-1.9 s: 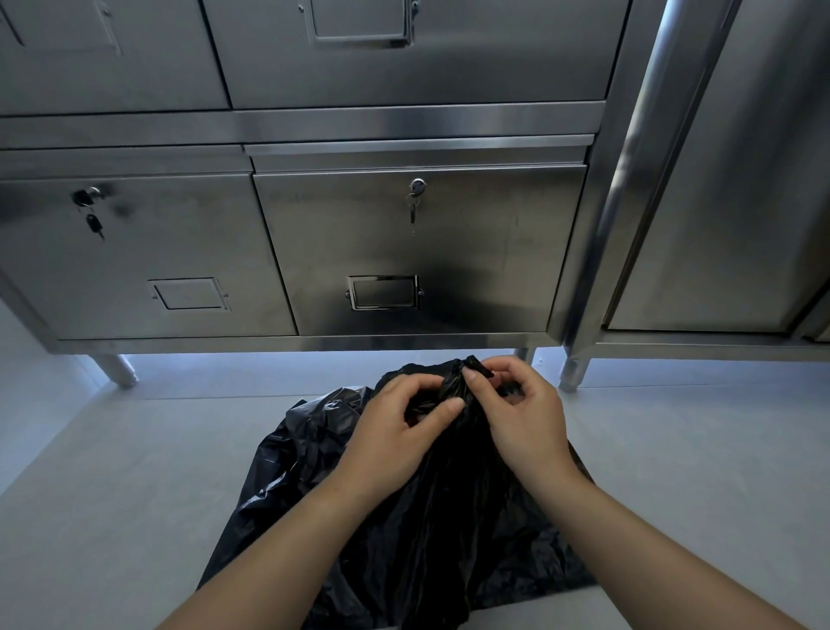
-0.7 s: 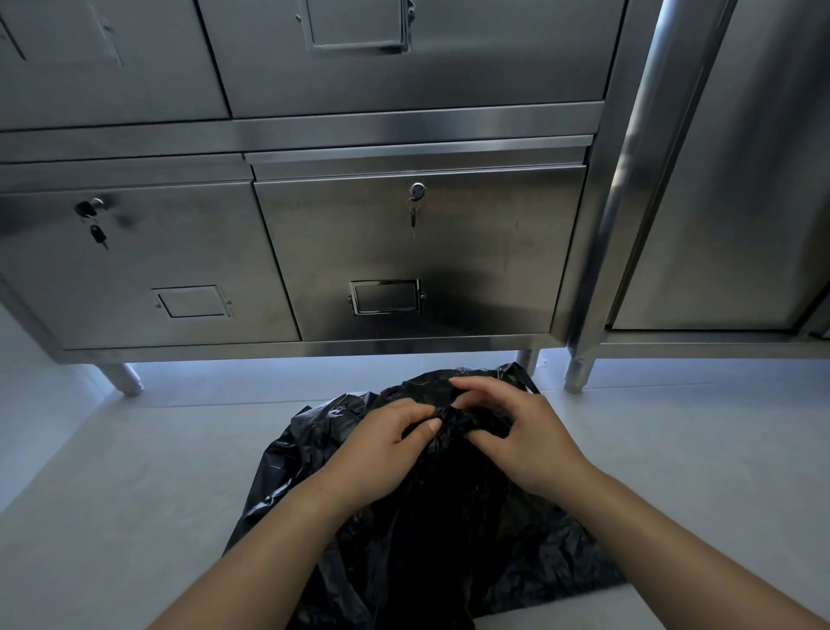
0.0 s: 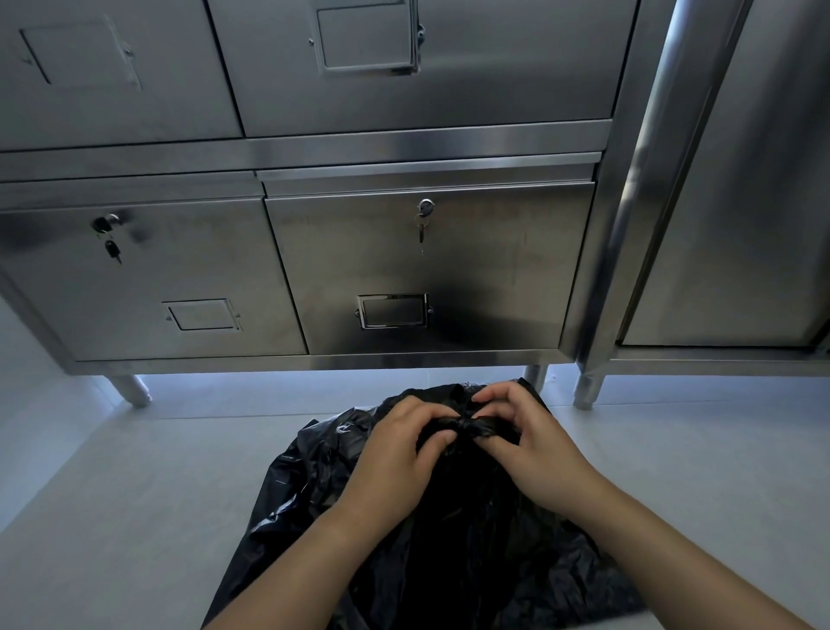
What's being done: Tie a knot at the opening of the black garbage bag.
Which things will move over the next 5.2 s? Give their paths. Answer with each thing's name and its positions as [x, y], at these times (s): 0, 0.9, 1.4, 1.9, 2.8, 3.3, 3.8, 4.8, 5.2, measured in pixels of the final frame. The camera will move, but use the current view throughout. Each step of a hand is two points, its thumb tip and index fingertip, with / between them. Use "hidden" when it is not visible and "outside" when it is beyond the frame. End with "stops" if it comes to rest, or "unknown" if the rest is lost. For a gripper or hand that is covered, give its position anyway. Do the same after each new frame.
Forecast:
black garbage bag: [434, 522] [449, 525] [438, 525] [444, 520] [485, 571] [479, 560] [477, 544] [462, 511] [470, 510]
left hand: [453, 429]/[463, 415] [478, 432]/[482, 419] [416, 405]/[409, 373] [417, 371]/[426, 366] [489, 364]/[493, 309] [468, 384]/[461, 359] [495, 412]/[475, 391] [455, 361]/[482, 381] [468, 371]/[485, 337]
right hand: [471, 434]/[470, 401] [499, 430]/[495, 398] [497, 417]/[495, 402] [527, 360]/[533, 351] [504, 384]/[518, 389] [502, 418]/[501, 329] [504, 414]/[498, 365] [474, 407]/[462, 381] [487, 377]/[481, 378]

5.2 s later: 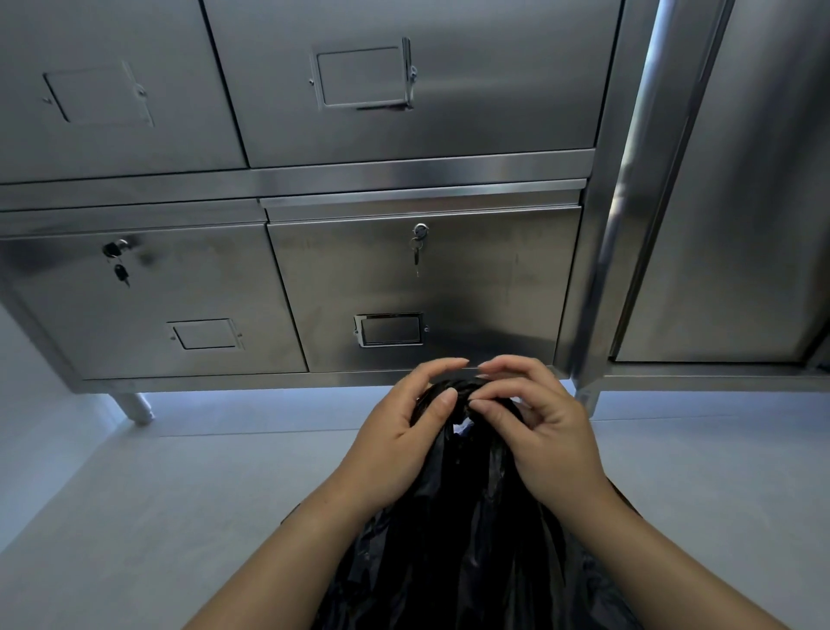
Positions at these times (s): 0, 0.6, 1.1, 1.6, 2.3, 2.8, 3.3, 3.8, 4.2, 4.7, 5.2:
black garbage bag: [456, 526] [466, 536] [467, 537] [487, 555] [483, 567] [480, 568] [479, 577] [467, 581] [465, 577] [477, 575] [484, 556]
left hand: [455, 393]/[472, 360] [479, 407]/[460, 428] [442, 385]/[468, 378] [359, 378]/[361, 401] [482, 431]/[468, 441] [441, 408]/[429, 427] [445, 398]/[448, 407] [433, 446]/[435, 457] [437, 463]/[432, 448] [444, 472]/[438, 478] [436, 439]/[436, 440]
right hand: [473, 398]/[468, 399] [489, 381]/[481, 397] [496, 380]/[483, 377] [652, 359]/[637, 362] [584, 373]/[564, 381] [634, 375]/[626, 389] [544, 394]/[521, 406] [531, 435]/[531, 450] [529, 479]/[551, 475] [553, 491]/[552, 467] [543, 454]/[545, 462]

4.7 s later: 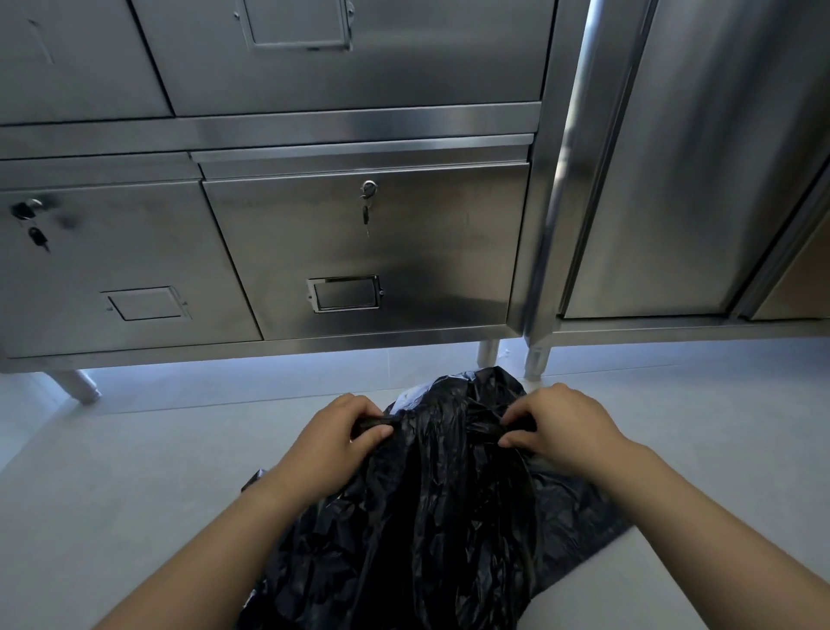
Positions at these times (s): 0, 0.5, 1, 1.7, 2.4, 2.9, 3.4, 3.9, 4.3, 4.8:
black garbage bag: [421, 513] [427, 495] [424, 502] [419, 515] [419, 516] [424, 506] [422, 500] [433, 483] [427, 490] [423, 493]
left hand: [391, 423]/[384, 428] [381, 391]/[381, 393] [365, 388]/[371, 385] [382, 428]/[375, 434] [312, 429]/[309, 431] [339, 368]/[349, 382] [363, 375]/[360, 392] [367, 368]/[370, 375] [365, 378]/[368, 397] [370, 375]/[370, 396]
right hand: [494, 434]/[494, 413] [484, 401]/[486, 408] [492, 381]/[496, 386] [480, 433]/[498, 428] [544, 423]/[559, 432] [521, 380]/[518, 393] [508, 366]/[497, 388] [483, 364]/[476, 371] [483, 377]/[470, 372] [520, 364]/[509, 363]

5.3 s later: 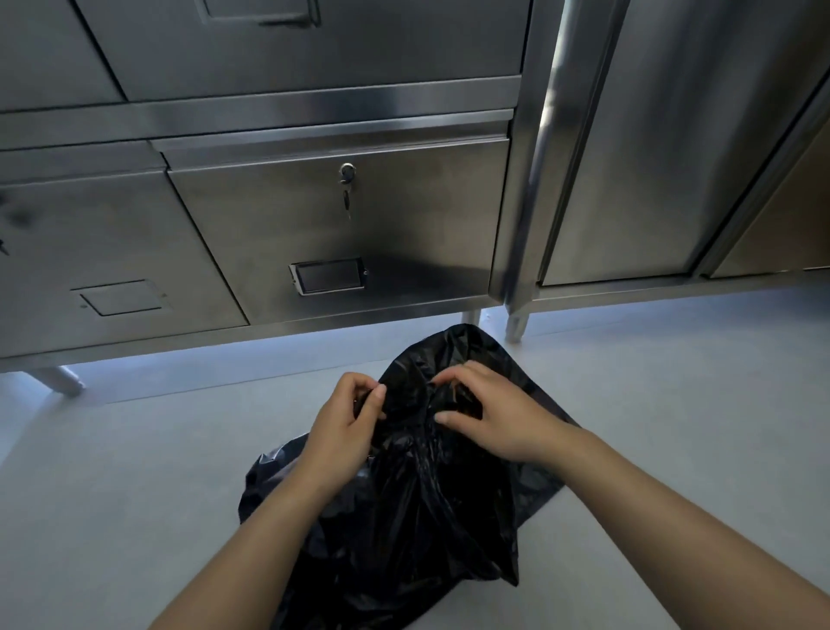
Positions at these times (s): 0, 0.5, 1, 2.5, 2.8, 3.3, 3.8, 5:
left hand: [380, 388]/[381, 394] [351, 388]/[360, 396] [335, 382]/[350, 386] unknown
right hand: [433, 414]/[430, 380] [439, 449]/[424, 415] [419, 460]/[421, 391] unknown

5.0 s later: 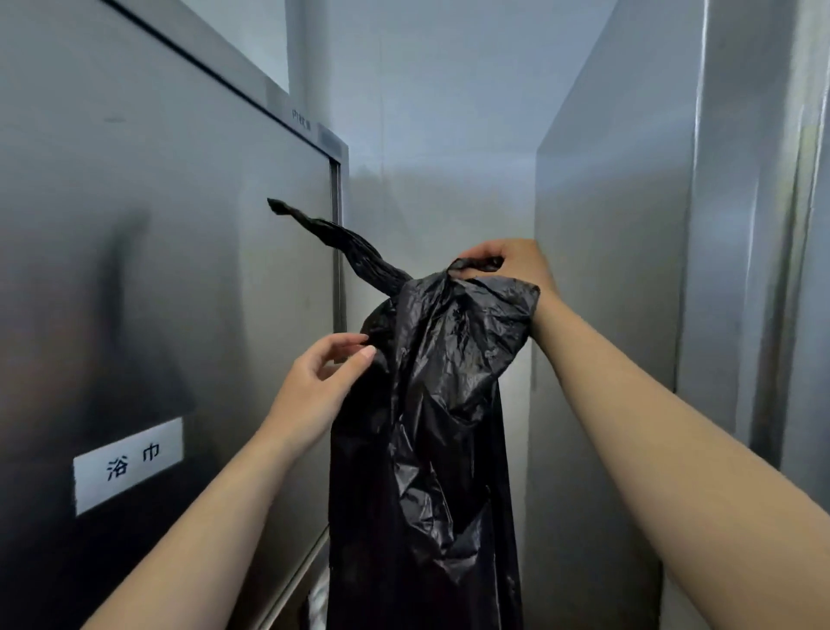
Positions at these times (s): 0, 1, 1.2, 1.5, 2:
black garbage bag: [428, 442] [451, 419] [454, 447] [450, 495] [439, 566]
left hand: [370, 349]/[375, 342] [417, 354]/[420, 348] [421, 380]/[423, 377] [435, 416]/[434, 411] [429, 481]/[425, 472]
right hand: [449, 274]/[454, 266] [471, 349]/[464, 342] [473, 375]/[470, 370] [464, 432]/[469, 427] [457, 488]/[465, 483]

